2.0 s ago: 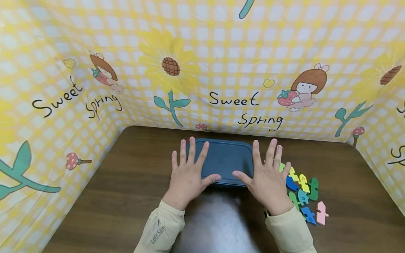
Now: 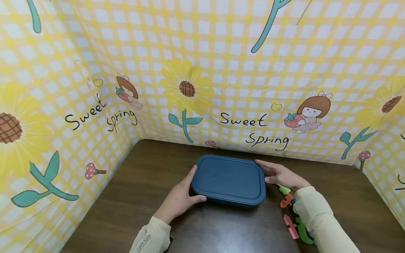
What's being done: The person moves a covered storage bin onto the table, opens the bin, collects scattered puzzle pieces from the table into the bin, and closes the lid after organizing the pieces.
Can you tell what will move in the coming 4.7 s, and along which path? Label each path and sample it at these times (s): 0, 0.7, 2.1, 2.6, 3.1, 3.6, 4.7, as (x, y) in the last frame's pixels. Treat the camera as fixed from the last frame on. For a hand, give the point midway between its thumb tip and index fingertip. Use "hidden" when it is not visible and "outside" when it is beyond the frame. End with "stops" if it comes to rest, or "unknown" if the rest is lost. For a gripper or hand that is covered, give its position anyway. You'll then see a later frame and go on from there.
dark blue bin lid: (229, 179) (229, 177) (216, 185) (217, 205) (207, 213) (188, 213) (158, 185)
left hand: (195, 179) (195, 179) (168, 179) (161, 186) (152, 181) (145, 168) (130, 168)
right hand: (252, 169) (252, 165) (247, 171) (250, 202) (233, 220) (198, 229) (159, 204)

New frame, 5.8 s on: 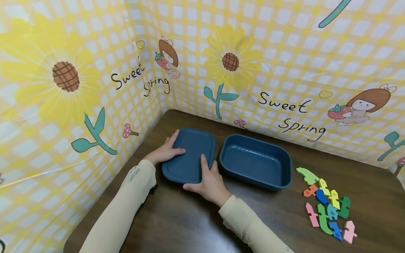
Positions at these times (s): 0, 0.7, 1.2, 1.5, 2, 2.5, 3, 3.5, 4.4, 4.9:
light green puzzle piece: (308, 175) (308, 175) (308, 175) (308, 175) (308, 175) (308, 175) (308, 171) (310, 169) (306, 155) (293, 153)
left hand: (175, 138) (178, 142) (184, 143) (216, 145) (229, 153) stops
right hand: (187, 167) (187, 170) (200, 177) (244, 176) (312, 171) (306, 175) (300, 174) (301, 169) (308, 148) (299, 144)

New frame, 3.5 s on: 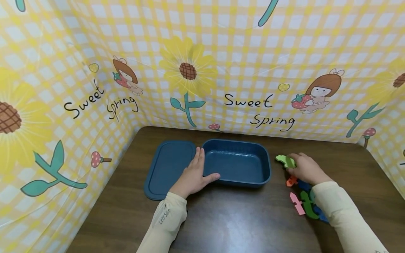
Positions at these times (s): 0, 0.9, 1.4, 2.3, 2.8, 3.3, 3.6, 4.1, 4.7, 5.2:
light green puzzle piece: (286, 161) (279, 149) (266, 148) (228, 144) (221, 152) (220, 158) stops
orange puzzle piece: (292, 181) (292, 181) (292, 181) (292, 181) (292, 181) (292, 181) (292, 181) (292, 181) (292, 179) (285, 174)
right hand: (278, 162) (280, 141) (271, 139) (231, 133) (219, 142) (214, 148) (217, 144) (263, 138) (285, 175) (280, 177)

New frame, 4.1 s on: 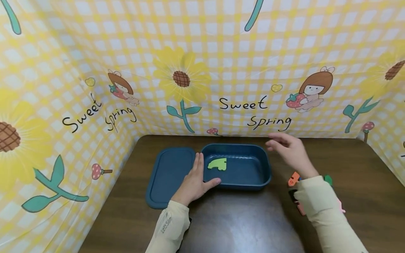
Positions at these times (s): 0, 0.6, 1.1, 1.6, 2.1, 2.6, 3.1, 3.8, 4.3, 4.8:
orange puzzle piece: (294, 179) (294, 179) (287, 174) (288, 176) (286, 174) (282, 172) (282, 158) (262, 152) (246, 152) (241, 155)
right hand: (260, 139) (286, 175) (280, 177) (277, 176) (278, 173) (272, 172) (272, 157) (252, 151) (238, 150) (232, 153)

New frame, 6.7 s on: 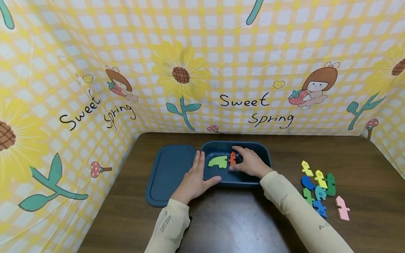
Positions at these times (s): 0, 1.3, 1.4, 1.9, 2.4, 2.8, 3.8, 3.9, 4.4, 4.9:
yellow puzzle piece: (307, 169) (307, 168) (303, 167) (296, 166) (295, 166) (293, 160) (266, 144) (261, 142) (240, 143) (234, 144)
right hand: (224, 156) (298, 167) (296, 165) (289, 163) (286, 165) (283, 158) (257, 143) (253, 141) (232, 143) (226, 145)

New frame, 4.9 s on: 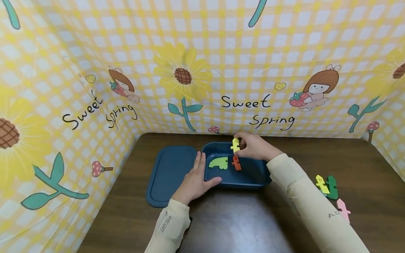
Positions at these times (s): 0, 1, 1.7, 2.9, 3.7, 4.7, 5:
yellow puzzle piece: (235, 145) (248, 150) (248, 153) (245, 165) stops
right hand: (227, 146) (239, 149) (239, 152) (240, 152) (248, 145) (293, 168) (291, 181)

